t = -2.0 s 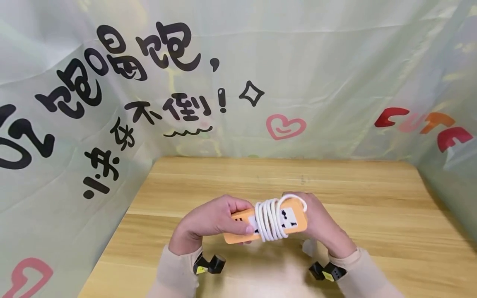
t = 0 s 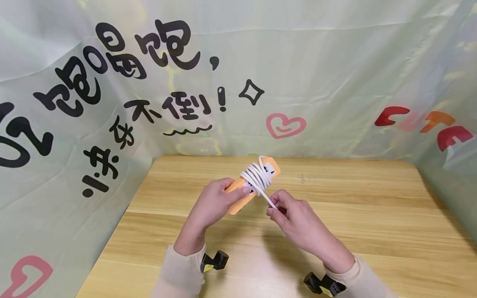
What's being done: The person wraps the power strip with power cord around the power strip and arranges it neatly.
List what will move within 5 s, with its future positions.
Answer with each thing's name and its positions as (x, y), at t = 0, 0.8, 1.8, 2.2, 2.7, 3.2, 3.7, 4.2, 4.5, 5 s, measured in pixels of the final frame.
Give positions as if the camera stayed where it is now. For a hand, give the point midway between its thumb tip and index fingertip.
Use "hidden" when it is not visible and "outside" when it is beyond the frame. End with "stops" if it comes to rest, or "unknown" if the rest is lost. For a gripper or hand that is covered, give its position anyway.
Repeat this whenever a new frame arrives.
orange power strip with white cord: (253, 184) (248, 174) (250, 189) (265, 238) (272, 250) (276, 230) (268, 201) (275, 212) stops
left hand: (251, 194) (245, 183) (248, 197) (258, 239) (266, 248) (276, 221) (261, 196) (274, 211) (271, 219) (263, 222)
right hand: (271, 210) (271, 215) (282, 208) (282, 214) (274, 221) (273, 205) (291, 192) (284, 199) stops

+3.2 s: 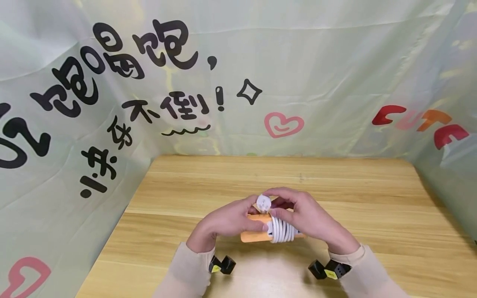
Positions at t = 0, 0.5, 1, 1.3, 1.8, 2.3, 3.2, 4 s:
orange power strip with white cord: (274, 228) (267, 200) (274, 212) (277, 212) stops
left hand: (274, 220) (260, 195) (273, 210) (269, 218) (262, 221) (258, 209) (259, 210) (263, 215)
right hand: (272, 205) (289, 191) (283, 198) (282, 200) (284, 201) (284, 198) (286, 201) (282, 199)

